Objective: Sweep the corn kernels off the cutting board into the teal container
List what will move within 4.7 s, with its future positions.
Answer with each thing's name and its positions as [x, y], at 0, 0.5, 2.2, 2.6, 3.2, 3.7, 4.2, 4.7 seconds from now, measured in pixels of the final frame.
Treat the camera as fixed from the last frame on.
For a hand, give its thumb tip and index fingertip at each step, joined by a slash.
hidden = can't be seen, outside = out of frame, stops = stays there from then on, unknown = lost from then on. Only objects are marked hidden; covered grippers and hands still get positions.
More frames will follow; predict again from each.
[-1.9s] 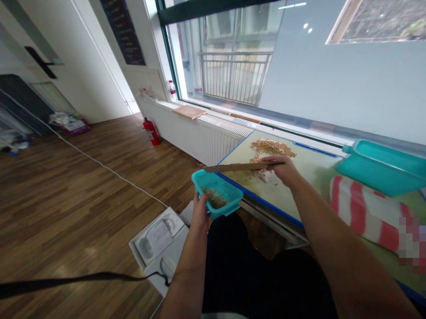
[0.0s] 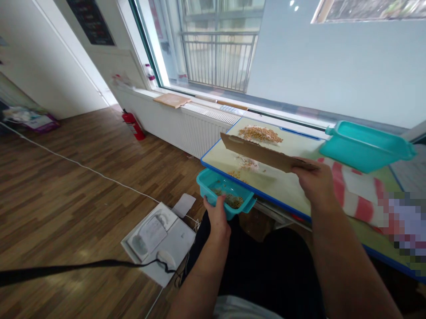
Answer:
brown cardboard piece: [265, 155] [259, 154] [254, 160] [254, 162] [240, 156] [245, 157] [260, 161] [278, 159]
right hand: [291, 168]/[287, 159] [284, 167]/[279, 159] [281, 171]/[275, 162] [282, 168]/[277, 160] [267, 158]/[261, 151] [269, 157]/[264, 152] [284, 156]/[279, 153] [303, 174]/[299, 166]

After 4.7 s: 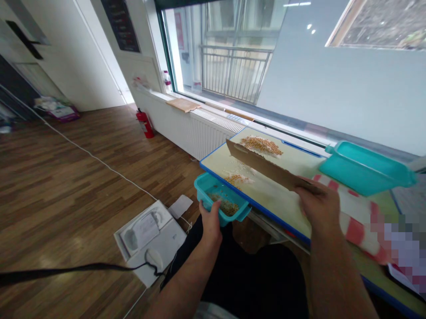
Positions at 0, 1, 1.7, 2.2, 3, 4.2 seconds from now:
brown cardboard piece: [272, 170] [255, 178] [249, 180] [254, 180] [253, 176] [232, 168]
left hand: [217, 199]/[204, 197] [224, 202]/[208, 200] [224, 203]/[205, 202] [224, 203]/[205, 203] [225, 204]/[207, 202] [219, 197]/[201, 197]
right hand: [294, 188]/[291, 179] [282, 198]/[274, 186] [269, 204]/[262, 202] [273, 207]/[267, 202] [268, 205]/[265, 199] [256, 195]/[252, 182]

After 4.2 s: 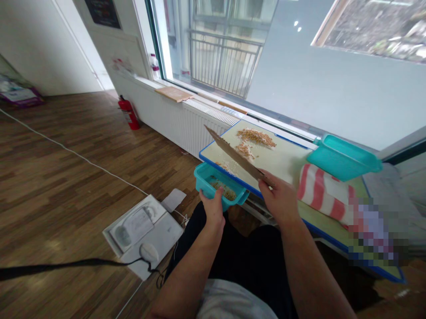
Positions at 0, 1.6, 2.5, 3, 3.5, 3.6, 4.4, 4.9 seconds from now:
brown cardboard piece: [236, 157] [248, 175] [241, 181] [233, 178] [255, 181] [260, 181] [257, 187] [257, 185]
right hand: [261, 182]/[255, 170] [273, 194]/[268, 185] [270, 206]/[260, 194] [261, 196]/[251, 185] [284, 208]/[275, 194] [285, 207]/[278, 195] [289, 212]/[279, 200] [289, 209]/[279, 198]

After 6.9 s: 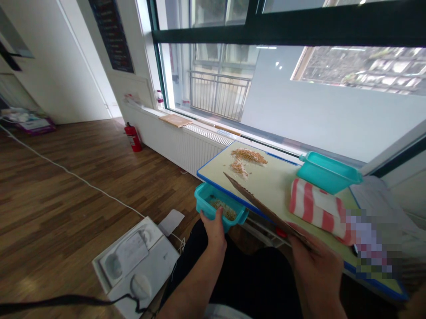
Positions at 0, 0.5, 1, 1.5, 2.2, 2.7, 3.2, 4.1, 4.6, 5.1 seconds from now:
small teal plastic container: [221, 206] [222, 207] [222, 207] [215, 205] [206, 201] [207, 203] [214, 203] [210, 205] stops
brown cardboard piece: [265, 210] [273, 214] [274, 219] [263, 167] [262, 144] [251, 155] [242, 160] [242, 163] [244, 166] [242, 169]
left hand: [219, 207]/[202, 208] [220, 208]/[202, 210] [221, 208]/[202, 211] [213, 205]/[197, 209] [204, 203]/[189, 208] [205, 205]/[189, 207] [211, 203]/[195, 206] [207, 206]/[192, 209] stops
right hand: [290, 235]/[286, 225] [303, 237]/[295, 227] [304, 239]/[297, 228] [283, 184]/[281, 178] [273, 159]/[275, 155] [270, 164]/[269, 159] [262, 166]/[259, 162] [261, 168]/[259, 165] stops

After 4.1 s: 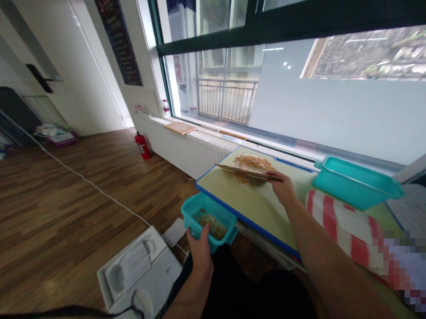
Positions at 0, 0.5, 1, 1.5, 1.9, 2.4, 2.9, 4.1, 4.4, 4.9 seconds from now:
small teal plastic container: [209, 221] [209, 221] [211, 222] [214, 224] [211, 223] [214, 223] [220, 226] stops
brown cardboard piece: [245, 172] [247, 176] [244, 179] [244, 183] [246, 185] [250, 187] [251, 190] [261, 166] [288, 187] [282, 195]
small pile of corn kernels: [243, 179] [242, 181] [241, 185] [240, 188] [239, 190] [240, 192] [242, 197] stops
left hand: [205, 223]/[190, 224] [204, 223]/[190, 223] [206, 223]/[193, 224] [209, 225]/[194, 226] [207, 224]/[192, 224] [209, 225]/[192, 223] [214, 229]/[200, 224] [214, 228]/[198, 225] stops
right hand: [267, 178]/[264, 175] [269, 180]/[266, 176] [267, 182]/[263, 178] [267, 182]/[263, 179] [266, 183]/[264, 182] [266, 181]/[265, 182] [265, 183]/[268, 182] [283, 180]/[286, 176] [308, 209]/[308, 204] [296, 216]/[296, 206]

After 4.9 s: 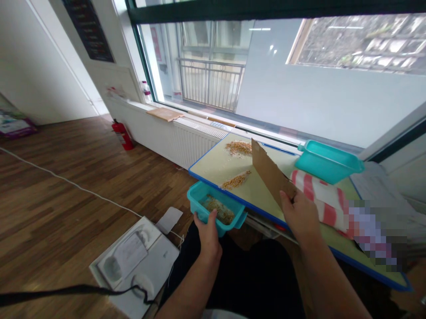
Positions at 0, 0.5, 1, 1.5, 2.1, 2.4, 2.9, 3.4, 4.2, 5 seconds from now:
brown cardboard piece: [272, 175] [259, 176] [253, 180] [247, 184] [242, 189] [253, 190] [252, 170] [250, 176] [236, 183] [236, 167]
small pile of corn kernels: [236, 181] [235, 181] [233, 182] [230, 183] [227, 183] [226, 182] [226, 182] [226, 182] [219, 182] [221, 179]
right hand: [284, 191]/[283, 184] [272, 196]/[269, 192] [266, 200]/[266, 194] [256, 207]/[258, 198] [244, 215]/[246, 209] [257, 212]/[260, 223] [262, 186]/[263, 181] [252, 196]/[254, 190] [240, 203]/[242, 200] [246, 182]/[247, 179]

